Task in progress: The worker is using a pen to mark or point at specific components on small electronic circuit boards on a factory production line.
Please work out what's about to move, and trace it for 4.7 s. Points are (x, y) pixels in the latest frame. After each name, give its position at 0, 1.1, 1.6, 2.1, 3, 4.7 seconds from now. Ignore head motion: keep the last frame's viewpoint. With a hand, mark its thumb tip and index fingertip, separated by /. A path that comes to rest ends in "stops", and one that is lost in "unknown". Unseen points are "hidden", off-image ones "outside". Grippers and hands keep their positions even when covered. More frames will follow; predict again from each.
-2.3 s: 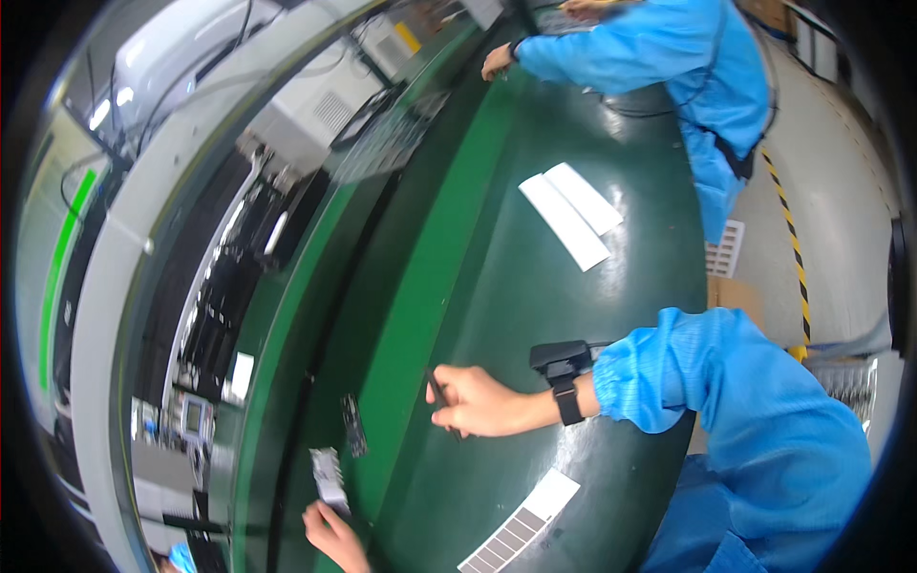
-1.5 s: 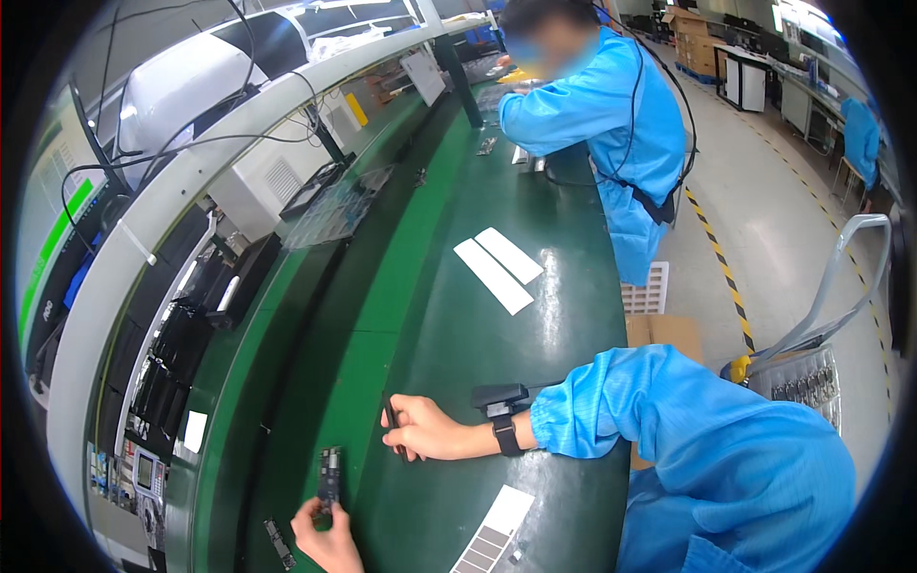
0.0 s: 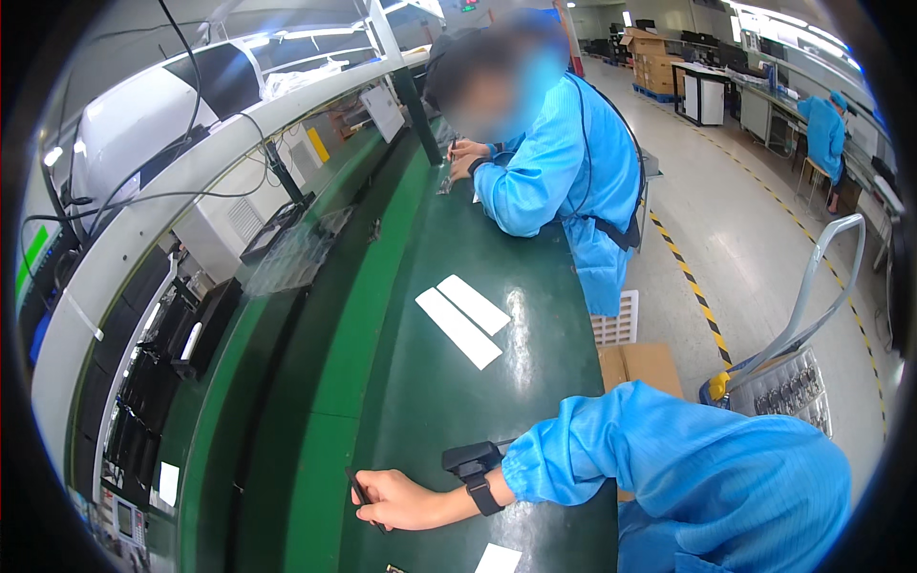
black tweezers: (358, 491) (351, 505) (344, 460) (395, 372) (458, 266) hidden
shorter white backing strip: (473, 304) (473, 304) (473, 304) (473, 304) (470, 306) (451, 304)
right hand: (361, 512)/(363, 504) (352, 526)/(349, 513) (336, 479)/(346, 480) (524, 209)/(516, 199) (471, 272)/(473, 268) (446, 263)/(445, 258)

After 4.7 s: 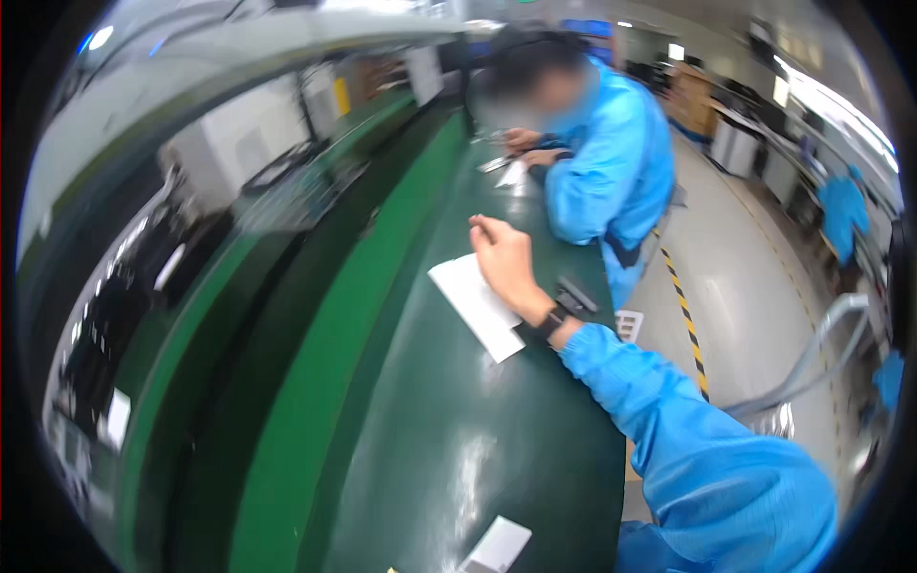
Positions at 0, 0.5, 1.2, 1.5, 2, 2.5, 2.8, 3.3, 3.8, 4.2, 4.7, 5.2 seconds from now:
black tweezers: hidden (421, 507) (446, 523) (385, 498) (367, 529) (368, 538) (354, 522) (399, 546) outside (595, 545) (368, 571) (401, 545)
left hand: outside outside outside/(466, 572) outside outside outside outside outside outside outside outside outside
right hand: (474, 236)/(471, 231) (428, 535)/(412, 523) (460, 552)/(438, 534) (392, 536)/(373, 504) (385, 561)/(348, 526) (385, 566)/(355, 533) (357, 540)/(338, 515) (470, 451)/(431, 443) outside (561, 456)/(495, 523) (327, 519)/outside (404, 566)/(387, 542)

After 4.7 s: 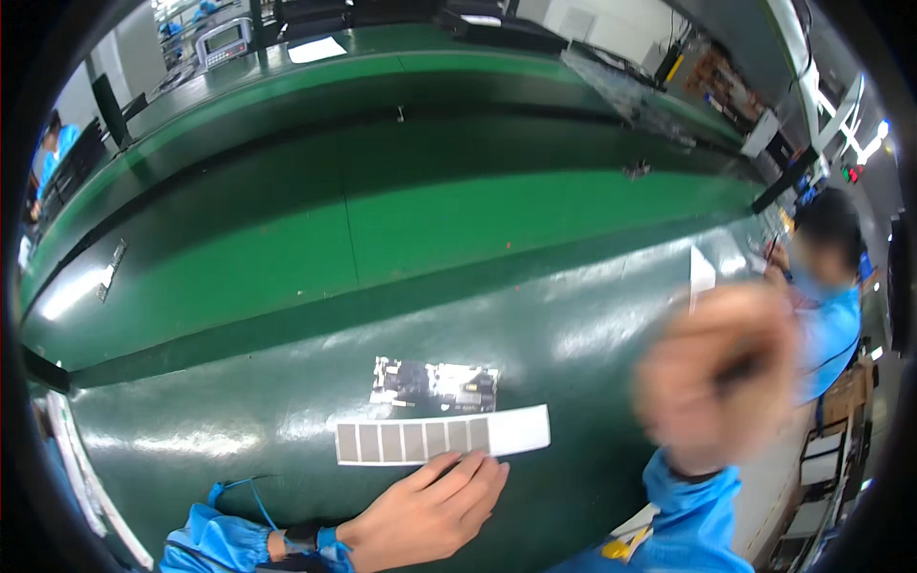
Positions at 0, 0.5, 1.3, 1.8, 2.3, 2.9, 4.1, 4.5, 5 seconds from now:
black tweezers: (738, 370) (550, 383) (531, 381) (531, 374) (536, 354) (472, 342) (537, 392) (544, 380) (461, 364)
small black circuit board: (434, 385) (434, 385) (434, 385) (434, 385) (434, 385) (402, 400) (448, 391) (448, 391) (399, 414)
left hand: (475, 516)/(495, 472) (492, 510)/(489, 452) (489, 509)/(491, 448) unknown
right hand: (733, 303)/(608, 361) (515, 402)/(537, 368) (500, 402)/(521, 372) (499, 398)/(515, 373) (504, 375)/(522, 346) (439, 359)/(468, 326) (506, 414)/(523, 387) (513, 396)/(531, 373) (426, 394)/(448, 350)

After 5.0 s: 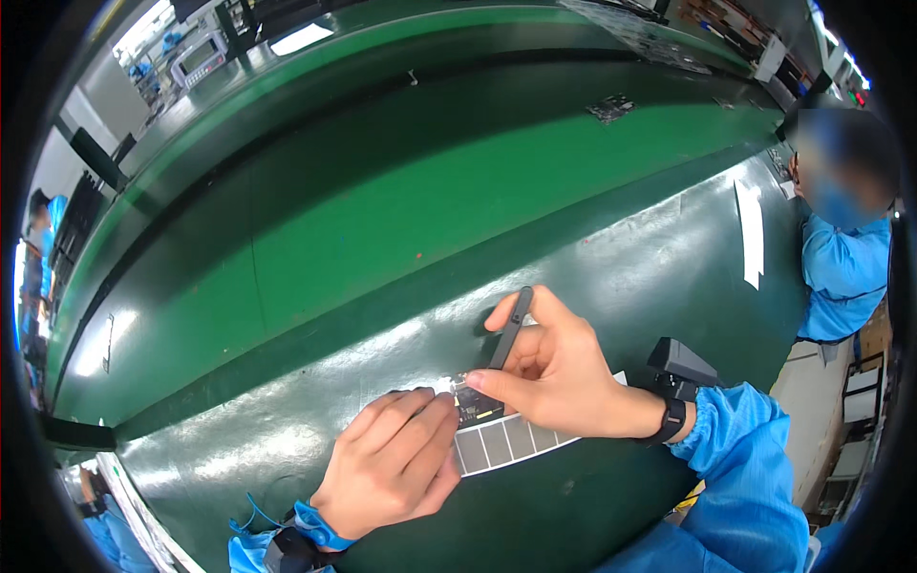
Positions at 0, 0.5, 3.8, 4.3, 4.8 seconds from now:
small black circuit board: (446, 405) (444, 403) (218, 240) (152, 292) (152, 292)
white strip of grey stickers: (512, 440) (512, 440) (512, 440) (512, 440) (510, 403)
left hand: (433, 448)/(447, 417) (435, 448)/(455, 412) (220, 247)/(232, 239) (321, 293)/(325, 282) (542, 430)/(542, 383)

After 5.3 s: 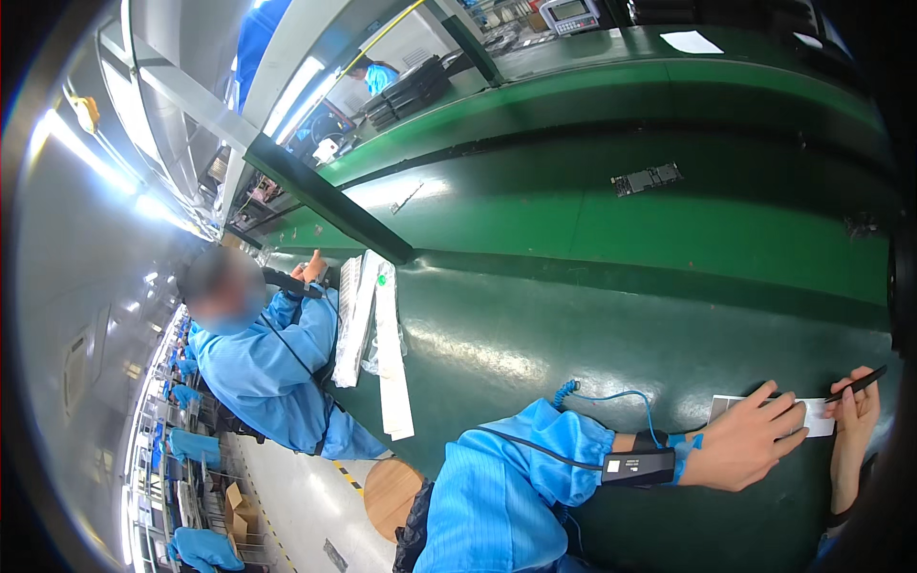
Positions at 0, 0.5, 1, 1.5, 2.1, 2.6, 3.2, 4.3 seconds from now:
black tweezers: (855, 385) (852, 410) (837, 401) (832, 401) (833, 400) (838, 399) (846, 384) (839, 395)
small black circuit board: (646, 179) (646, 179) (646, 179) (646, 179) (646, 179) (646, 179) (646, 179) (756, 371)
white strip of grey stickers: (774, 417) (778, 430) (771, 418) (765, 418) (765, 420) (763, 421) (739, 450) (739, 450)
left hand: (768, 468)/(801, 425) (766, 478)/(800, 441) (747, 447)/(784, 429) (739, 454)/(790, 427) (741, 452)/(790, 429) (739, 453)/(790, 429) (760, 339)/(772, 329) (724, 388)/(736, 353)
right hand: (847, 388)/(853, 371) (839, 410)/(849, 393) (814, 412)/(833, 388) (811, 413)/(827, 396) (810, 413)/(827, 395) (817, 408)/(831, 394) (835, 388)/(844, 375) (828, 401)/(829, 382)

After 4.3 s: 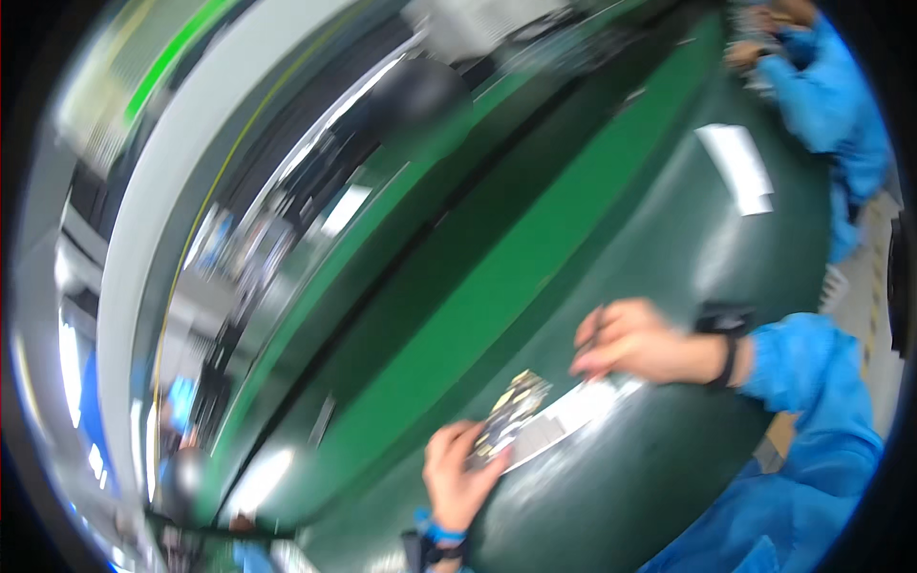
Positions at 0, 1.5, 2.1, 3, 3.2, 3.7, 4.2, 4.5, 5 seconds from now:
black tweezers: (592, 338) (499, 367) (494, 386) (528, 359) (571, 374) (569, 398) (577, 339) (504, 377) (460, 422)
small black circuit board: (507, 417) (466, 443) (465, 445) (484, 433) (473, 444) (473, 444) (473, 444) (473, 444) (449, 469)
left hand: (501, 448)/(478, 428) (480, 466)/(458, 439) (492, 464)/(479, 445) (481, 470)/(485, 443) (533, 489)/(534, 455) (582, 492)/(584, 455) (626, 557)/(644, 523) (477, 511)/(476, 498) (464, 500)/(461, 478)
right hand: (580, 360)/(575, 343) (491, 387)/(493, 369) (486, 415)/(487, 389) (521, 392)/(520, 369) (563, 405)/(557, 382) (570, 427)/(564, 412) (569, 353)/(567, 334) (498, 406)/(496, 369) (459, 451)/(452, 418)

